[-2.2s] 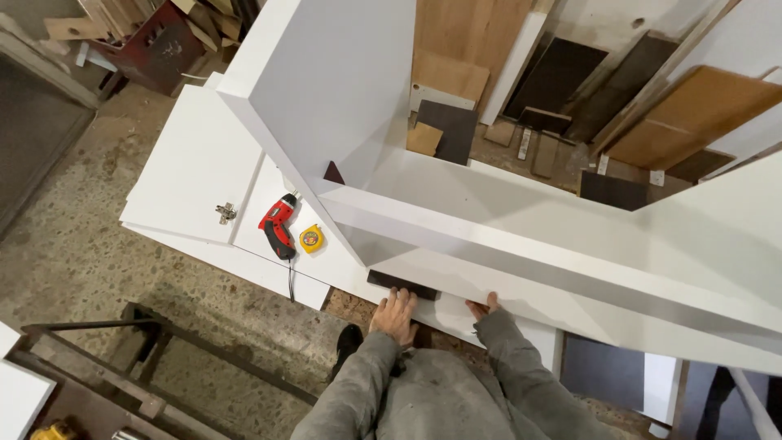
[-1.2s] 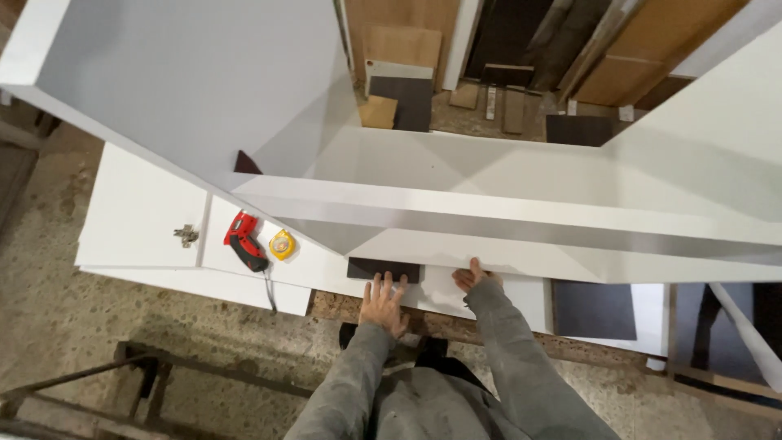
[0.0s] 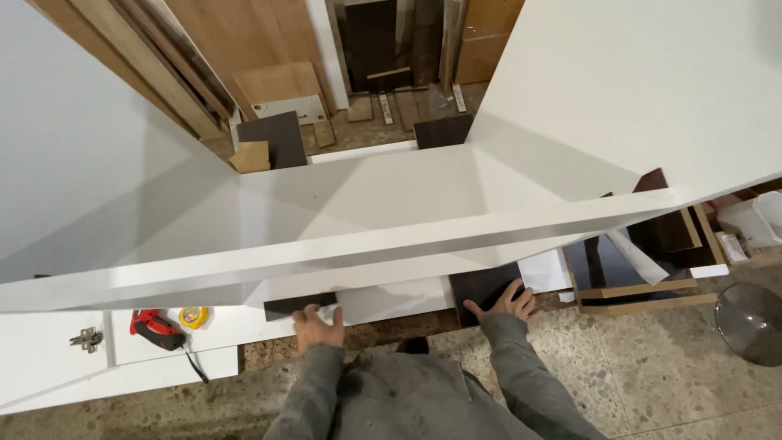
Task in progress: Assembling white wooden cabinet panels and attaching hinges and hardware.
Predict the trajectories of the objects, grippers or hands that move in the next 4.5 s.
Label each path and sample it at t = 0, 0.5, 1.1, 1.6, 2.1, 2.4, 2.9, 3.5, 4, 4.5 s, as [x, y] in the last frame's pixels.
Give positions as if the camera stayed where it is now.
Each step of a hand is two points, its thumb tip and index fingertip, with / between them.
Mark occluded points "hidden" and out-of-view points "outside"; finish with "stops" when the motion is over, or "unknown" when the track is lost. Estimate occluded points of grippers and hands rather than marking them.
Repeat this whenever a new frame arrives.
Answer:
small dark brown board: [299, 306] [307, 254] [188, 276] [192, 296] [183, 313] [188, 316] [308, 323] stops
white cabinet frame: [367, 226] [367, 226] [347, 226] [353, 224] [350, 220] [355, 212] [402, 200] stops
left hand: [344, 309]/[320, 304] [365, 298]/[298, 294] [339, 297]/[261, 307] [344, 302]/[268, 306] [342, 301]/[267, 298] [347, 306]/[271, 303] [319, 295]/[276, 292] [285, 276]/[280, 269] [282, 274]/[277, 267] [301, 294]/[301, 293]
right hand: [462, 306]/[516, 279] [394, 300]/[398, 278] [379, 280]/[350, 262] [391, 291]/[362, 257] [390, 281]/[363, 244] [394, 271]/[369, 233] [358, 283]/[343, 256] [335, 304]/[320, 273] [340, 300]/[319, 274] [400, 284]/[383, 271]

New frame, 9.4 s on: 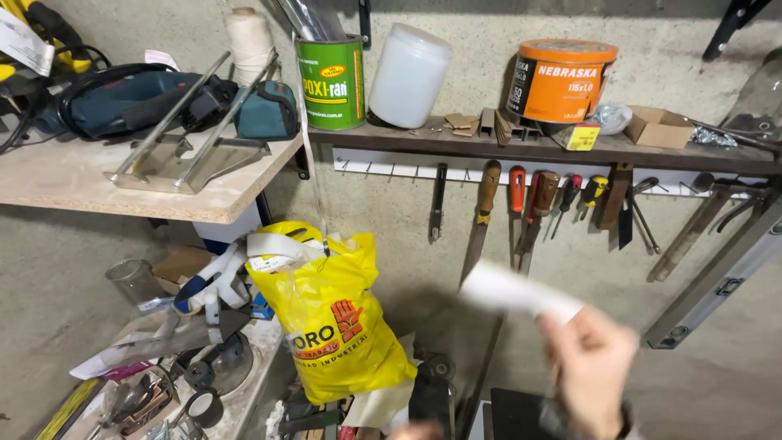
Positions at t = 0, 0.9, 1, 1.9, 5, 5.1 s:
small white rectangular shims: [519, 293] [442, 387] [456, 387] outside outside outside
right hand: [543, 318]/[540, 313] [462, 415]/[456, 439] [473, 414]/[463, 437] outside outside outside

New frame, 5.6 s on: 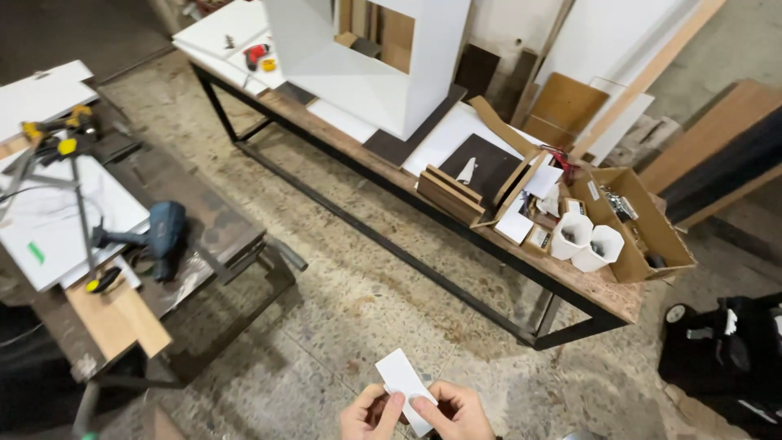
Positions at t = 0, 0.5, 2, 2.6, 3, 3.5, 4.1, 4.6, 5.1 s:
small white rectangular shims: [406, 389] [451, 247] [358, 59] [291, 17] [277, 11] [253, 22] [251, 4] outside outside
left hand: [399, 396]/[399, 388] [444, 251]/[443, 251] [347, 49]/[351, 54] [282, 15]/[286, 22] outside/[266, 5] [245, 15]/[247, 19] outside outside outside
right hand: [418, 402]/[421, 411] [466, 250]/[463, 238] [370, 63]/[367, 60] [304, 30]/[294, 11] [291, 27]/[282, 14] [264, 31]/[261, 26] [261, 22]/[263, 16] [260, 18]/[266, 11] outside

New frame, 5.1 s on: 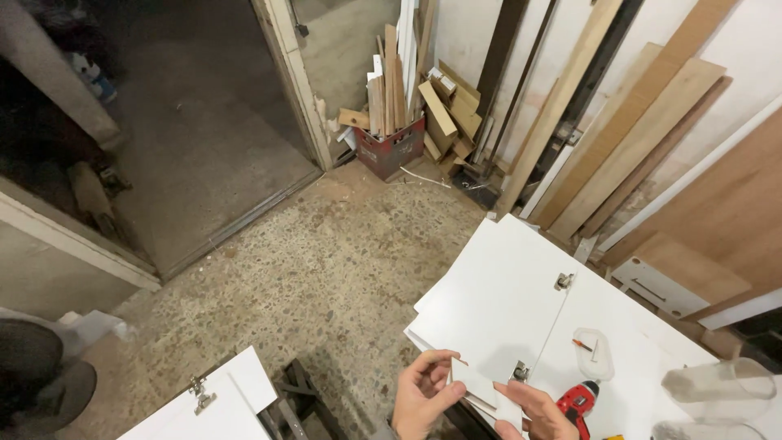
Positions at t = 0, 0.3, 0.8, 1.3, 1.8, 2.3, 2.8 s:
small white rectangular shims: [484, 392] [485, 394] [476, 398] [469, 396] [474, 414] [480, 419] [483, 434]
left hand: [460, 387]/[456, 356] [462, 390]/[456, 358] [457, 396]/[452, 362] [459, 403]/[454, 366] [466, 429]/[468, 387] [469, 429]/[474, 393] outside/[490, 400]
right hand: [500, 416]/[510, 387] [506, 418]/[513, 389] [503, 425]/[509, 395] [507, 409]/[489, 395] [498, 419]/[486, 400] [491, 435]/[493, 407] outside/[499, 432]

